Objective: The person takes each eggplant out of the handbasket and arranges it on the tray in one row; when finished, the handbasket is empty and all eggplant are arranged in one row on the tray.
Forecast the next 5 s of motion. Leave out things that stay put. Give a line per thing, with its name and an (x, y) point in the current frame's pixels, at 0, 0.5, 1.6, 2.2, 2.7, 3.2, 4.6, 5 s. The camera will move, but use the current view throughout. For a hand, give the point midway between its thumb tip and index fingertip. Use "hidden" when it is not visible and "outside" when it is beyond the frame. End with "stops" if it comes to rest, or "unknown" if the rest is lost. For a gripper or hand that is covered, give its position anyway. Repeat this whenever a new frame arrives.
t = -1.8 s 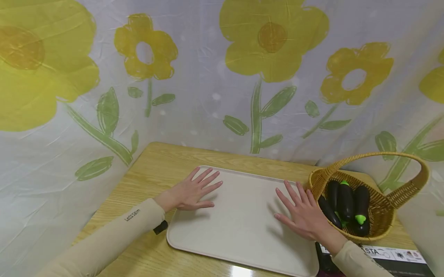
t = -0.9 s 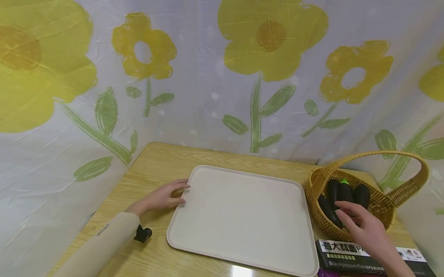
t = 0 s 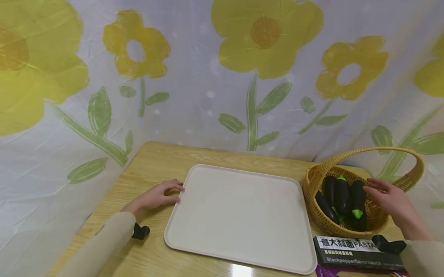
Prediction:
dark purple eggplant with green stem: (358, 198) (358, 198) hidden (359, 201) (341, 206) (300, 216) (258, 200) (222, 195)

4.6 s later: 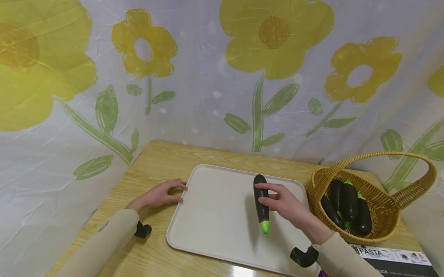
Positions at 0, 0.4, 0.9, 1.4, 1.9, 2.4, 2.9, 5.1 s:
dark purple eggplant with green stem: (262, 202) (226, 196) (210, 190) (209, 191) (208, 191) (207, 191) (196, 191) (196, 191)
right hand: (251, 192) (216, 189) (203, 183) (201, 185) (200, 186) (204, 185) (230, 197) unknown

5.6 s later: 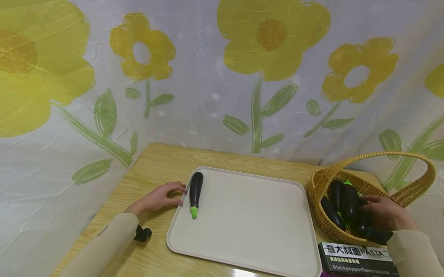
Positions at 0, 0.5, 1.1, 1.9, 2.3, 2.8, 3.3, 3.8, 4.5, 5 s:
dark purple eggplant with green stem: (364, 215) (364, 207) (365, 198) (345, 208) (344, 225) (321, 227) (282, 222) (237, 207) (212, 197) (209, 197)

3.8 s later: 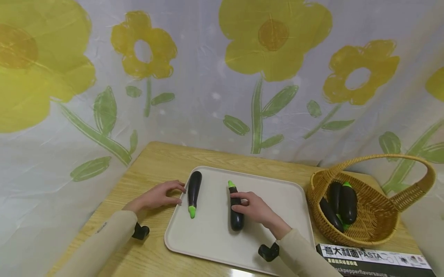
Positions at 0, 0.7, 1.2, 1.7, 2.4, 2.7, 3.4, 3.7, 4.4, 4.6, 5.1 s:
dark purple eggplant with green stem: (236, 207) (211, 196) (208, 197) (206, 198) stops
right hand: (227, 201) (203, 190) (201, 190) (199, 191) (202, 195) (217, 205) (270, 226) (303, 209) (353, 179) (350, 179) (338, 187)

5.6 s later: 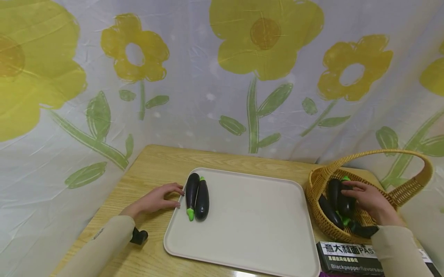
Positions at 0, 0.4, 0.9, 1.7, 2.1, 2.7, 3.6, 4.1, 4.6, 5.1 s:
dark purple eggplant with green stem: (347, 199) (347, 195) (346, 195) (351, 206) (350, 211) (337, 211) (301, 208) (272, 198) (241, 199) (220, 202)
right hand: (334, 186) (333, 180) (335, 179) (347, 196) (349, 201) (333, 203) (294, 198) (263, 191) (232, 193) (211, 197)

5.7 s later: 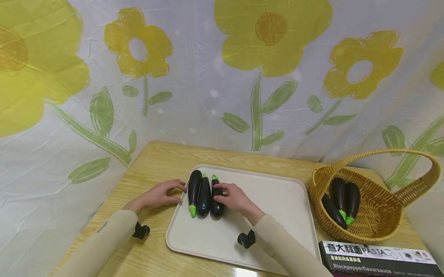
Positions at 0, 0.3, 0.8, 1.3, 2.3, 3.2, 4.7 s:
right hand: (209, 191) (209, 192) (214, 193) (234, 210) (290, 219) (360, 176) (341, 189)

